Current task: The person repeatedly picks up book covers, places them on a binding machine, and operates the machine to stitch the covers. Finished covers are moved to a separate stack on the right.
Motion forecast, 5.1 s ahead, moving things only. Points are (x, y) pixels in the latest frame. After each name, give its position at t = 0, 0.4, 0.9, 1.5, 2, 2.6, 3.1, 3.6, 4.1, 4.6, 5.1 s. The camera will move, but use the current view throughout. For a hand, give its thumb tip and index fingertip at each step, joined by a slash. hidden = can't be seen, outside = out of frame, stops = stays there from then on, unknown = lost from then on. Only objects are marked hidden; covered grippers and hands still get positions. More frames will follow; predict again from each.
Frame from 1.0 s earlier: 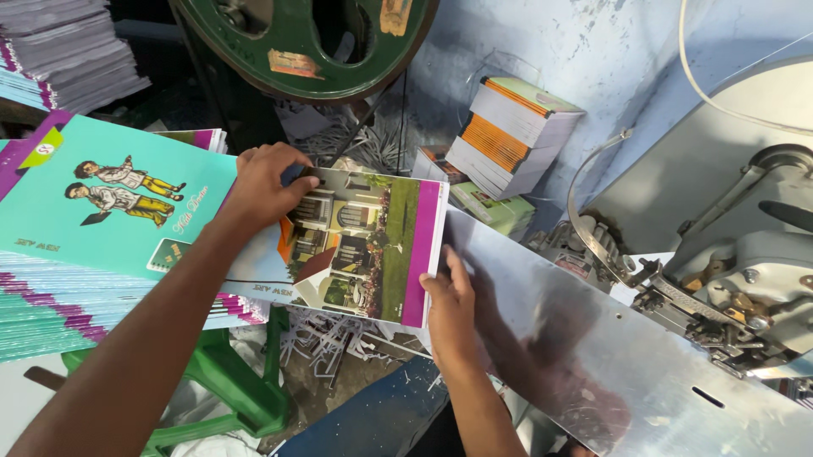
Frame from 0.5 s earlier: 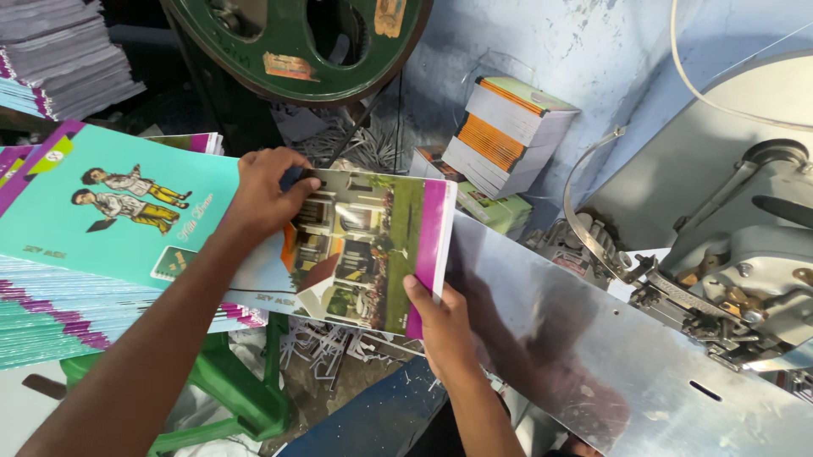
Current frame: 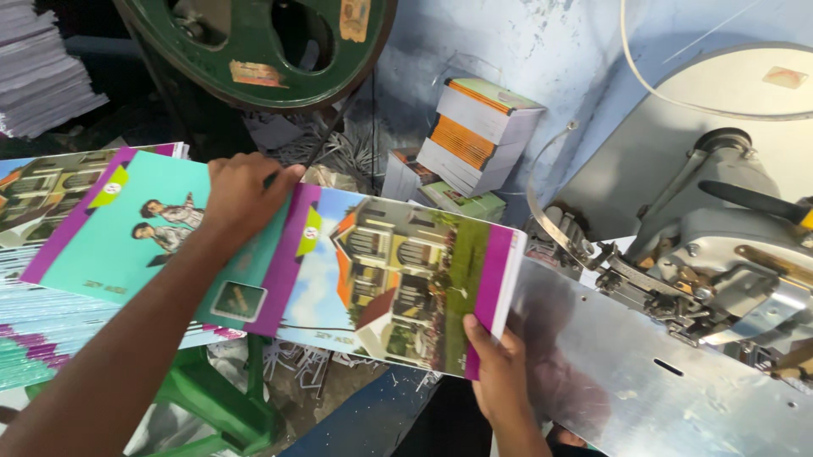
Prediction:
teal, blue and purple book cover with pages: (282, 259) (321, 268) (322, 271) (361, 250) (370, 248) (362, 261) (362, 279) (329, 237) (323, 214) (335, 214) (377, 240)
left hand: (299, 175)/(281, 182) (245, 155)/(211, 163) (196, 139)/(176, 158) (145, 146)/(160, 149) (179, 156)/(185, 135) (205, 159)/(199, 136) (214, 157)/(210, 135) (181, 121)/(175, 100) (177, 115)/(169, 96) (200, 116)/(196, 99) (276, 141)/(276, 126)
right hand: (471, 320)/(465, 306) (506, 337)/(497, 323) (511, 344)/(502, 328) (545, 358)/(537, 343) (594, 366)/(562, 349) (585, 380)/(588, 374) (589, 369)/(607, 355) (538, 372)/(523, 341) (522, 318)/(507, 297) (514, 292)/(504, 273) (548, 288)/(537, 286)

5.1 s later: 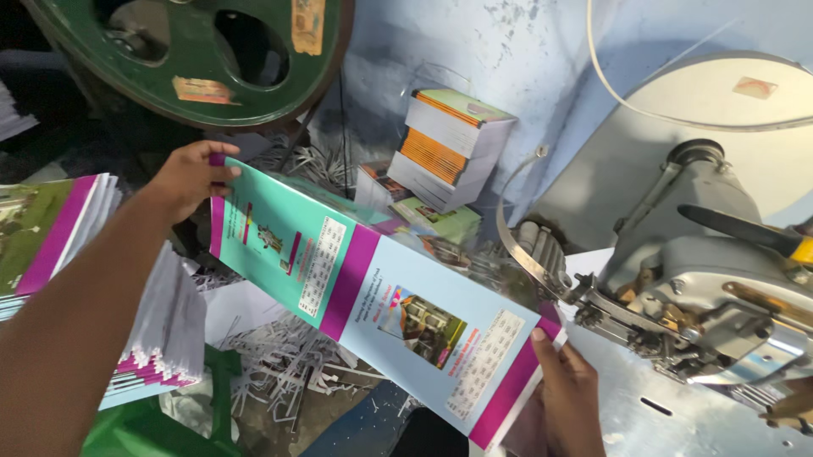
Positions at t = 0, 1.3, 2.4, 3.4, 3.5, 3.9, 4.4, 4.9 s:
teal, blue and purple book cover with pages: (349, 282) (460, 338) (474, 345) (507, 360) (515, 367) (529, 376) (539, 379) (575, 395)
left hand: (236, 172)/(236, 155) (353, 221)/(357, 211) (365, 225)/(371, 217) (389, 242)/(386, 225) (395, 246)/(394, 227) (406, 255)/(405, 233) (415, 258)/(412, 235) (443, 268)/(442, 245)
right hand: (538, 335)/(525, 329) (659, 414)/(715, 377) (679, 425)/(720, 385) (699, 425)/(721, 380) (707, 429)/(729, 384) (727, 434)/(750, 400) (733, 432)/(761, 407) (708, 422)/(724, 377)

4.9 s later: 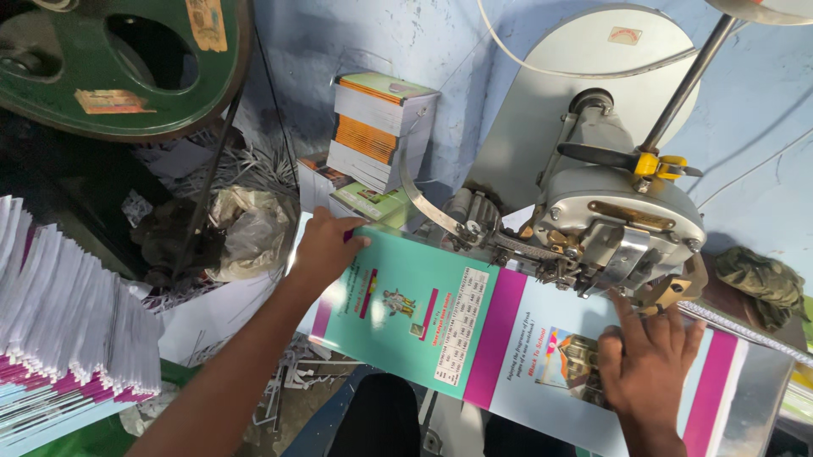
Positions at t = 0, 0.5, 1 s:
teal, blue and purple book cover with pages: (495, 338) (512, 344) (517, 345)
left hand: (367, 243)/(364, 222) (383, 250)/(379, 228) (380, 254)/(366, 222)
right hand: (608, 338)/(619, 296) (626, 343)/(640, 316) (632, 344)/(647, 311)

